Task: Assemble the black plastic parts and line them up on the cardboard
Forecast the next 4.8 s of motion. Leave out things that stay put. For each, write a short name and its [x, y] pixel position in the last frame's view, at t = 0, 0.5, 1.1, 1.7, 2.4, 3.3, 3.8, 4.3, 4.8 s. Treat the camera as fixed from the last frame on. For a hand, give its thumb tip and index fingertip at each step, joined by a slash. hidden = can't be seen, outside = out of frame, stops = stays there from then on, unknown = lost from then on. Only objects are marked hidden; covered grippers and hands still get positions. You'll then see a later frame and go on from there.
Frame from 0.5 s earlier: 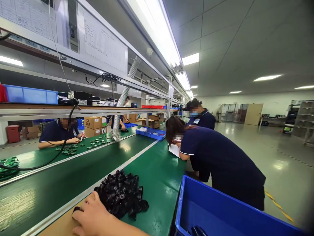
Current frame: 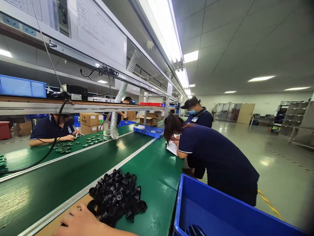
black plastic cap with nozzle: [64, 232] outside outside outside outside outside outside outside outside
right hand: outside outside outside outside outside outside outside outside/[57, 230] [80, 217]/[81, 219]

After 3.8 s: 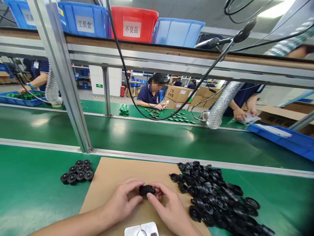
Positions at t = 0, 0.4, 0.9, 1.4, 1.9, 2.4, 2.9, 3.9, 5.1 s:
black round plastic housing: [143, 190] [154, 186] stops
black plastic cap with nozzle: [150, 190] [154, 183] stops
black round plastic housing: [89, 176] [94, 173] [100, 170] [113, 169] [138, 186] [142, 198] [142, 198] [141, 196] [140, 201]
black plastic cap with nozzle: [175, 178] [174, 178] [174, 179] [172, 188] [168, 180] [150, 197] [150, 198] [150, 197] [150, 194]
left hand: [142, 198]/[147, 184] [80, 185]/[96, 169] [90, 170]/[98, 168] [111, 173]/[113, 172] [144, 197]/[142, 191] [147, 209]/[146, 194] [145, 205]/[146, 197] [143, 204]/[145, 194] [139, 193]/[142, 183]
right hand: [150, 194]/[149, 189] [162, 185]/[160, 173] [175, 181]/[173, 181] [173, 192]/[170, 187] [167, 185]/[162, 178] [151, 206]/[145, 192] [154, 204]/[146, 196] [149, 205]/[146, 195] [151, 200]/[147, 190]

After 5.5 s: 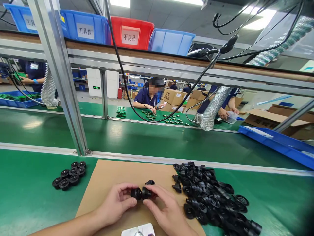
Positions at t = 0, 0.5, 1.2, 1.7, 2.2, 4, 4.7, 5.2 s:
black round plastic housing: [136, 194] [135, 194] [135, 197] [134, 197] [134, 199] [146, 183] stops
black plastic cap with nozzle: [147, 193] [144, 192] [141, 198] [140, 198] [142, 199] [150, 182] stops
black round plastic housing: [82, 165] [82, 165] [82, 165] [82, 165] [82, 165] hidden [113, 181] [132, 198]
black plastic cap with nozzle: [177, 187] [177, 187] [177, 187] [177, 187] [177, 187] [175, 184] [166, 184] [155, 188]
left hand: [138, 201]/[138, 188] [137, 201]/[141, 190] [139, 206]/[142, 193] [139, 205]/[141, 193] [140, 207]/[142, 194] [90, 165]/[89, 158] [111, 184]/[112, 182] [138, 208]/[139, 194]
right hand: [146, 200]/[144, 189] [148, 198]/[144, 187] [150, 201]/[140, 197] [146, 205]/[141, 196] [146, 205]/[143, 194] [176, 185]/[171, 183] [166, 185]/[164, 181] [156, 190]/[152, 181]

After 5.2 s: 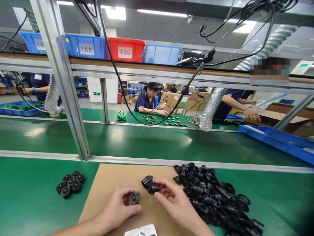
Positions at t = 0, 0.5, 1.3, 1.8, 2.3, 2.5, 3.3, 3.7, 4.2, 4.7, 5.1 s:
black round plastic housing: [133, 198] [136, 198] [137, 201] [137, 204] [138, 202] [138, 201] [138, 204] [138, 197] stops
black plastic cap with nozzle: [155, 188] [146, 196] [145, 202] [144, 206] [145, 206] [145, 203] [145, 205] [145, 199] [147, 197] [145, 197] [145, 198]
left hand: [140, 209]/[140, 196] [140, 207]/[146, 192] [141, 211]/[144, 201] [140, 213]/[146, 205] [140, 210]/[146, 199] [138, 205]/[144, 196] [141, 211]/[145, 203] [137, 197]/[140, 188] [139, 204]/[140, 191] [139, 202]/[138, 191] [141, 205]/[139, 194]
right hand: [156, 191]/[153, 182] [148, 204]/[143, 193] [147, 209]/[143, 201] [146, 205]/[147, 214] [151, 207]/[141, 199] [145, 210]/[143, 208] [147, 210]/[143, 204] [149, 206]/[144, 197] [148, 204]/[145, 193] [147, 204]/[144, 192] [147, 204]/[144, 197]

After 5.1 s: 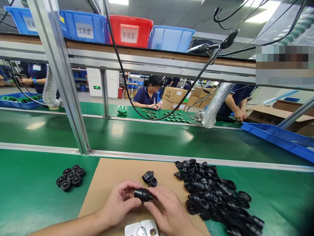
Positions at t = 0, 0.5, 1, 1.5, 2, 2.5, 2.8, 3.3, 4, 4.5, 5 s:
black plastic cap with nozzle: [150, 174] [150, 174] [150, 174] [150, 174] [150, 174] [150, 174] [148, 175] [143, 177] stops
black round plastic housing: [139, 193] [139, 194] [140, 200] [139, 197] [137, 192] [133, 181] [130, 178] [127, 166] [134, 178] stops
black plastic cap with nozzle: [147, 195] [147, 196] [148, 201] [147, 198] [145, 192] [137, 181] [135, 178] [129, 162] [134, 174] stops
black round plastic housing: [80, 172] [80, 172] [80, 172] [80, 172] [80, 172] [80, 172] [80, 172] [80, 172] hidden hidden [127, 195]
left hand: [142, 202]/[140, 189] [143, 202]/[141, 191] [143, 208]/[142, 198] [142, 206]/[138, 196] [139, 199]/[135, 192] [131, 183]/[139, 174] [131, 182]/[136, 176] [129, 167]/[129, 160] [99, 178]/[108, 169] [79, 178]/[88, 173] [125, 197]/[129, 198]
right hand: [149, 200]/[145, 193] [151, 205]/[144, 200] [148, 203]/[146, 207] [151, 202]/[145, 195] [151, 194]/[150, 192] [147, 178]/[149, 171] [146, 182]/[146, 170] [145, 186]/[143, 171] [178, 181]/[166, 169] [165, 177]/[159, 169] [165, 181]/[163, 177]

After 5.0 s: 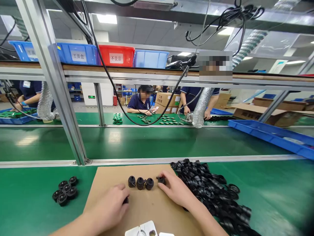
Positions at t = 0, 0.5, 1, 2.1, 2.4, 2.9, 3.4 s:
black round plastic housing: [126, 199] [135, 202] [133, 198] [134, 202] [137, 206] [134, 203] [119, 182]
black plastic cap with nozzle: [161, 180] [163, 179] [143, 197] [142, 201] [144, 206] [139, 203] [120, 178]
left hand: [124, 203]/[128, 204] [138, 213]/[137, 204] [141, 209]/[142, 195] [140, 211]/[143, 201] [139, 214]/[144, 203] [134, 208]/[141, 196] [123, 188]/[124, 175]
right hand: [161, 183]/[159, 180] [163, 180]/[162, 178] [145, 203]/[140, 195] [145, 207]/[140, 203] [146, 198]/[147, 210] [138, 212]/[135, 204] [182, 173]/[182, 177]

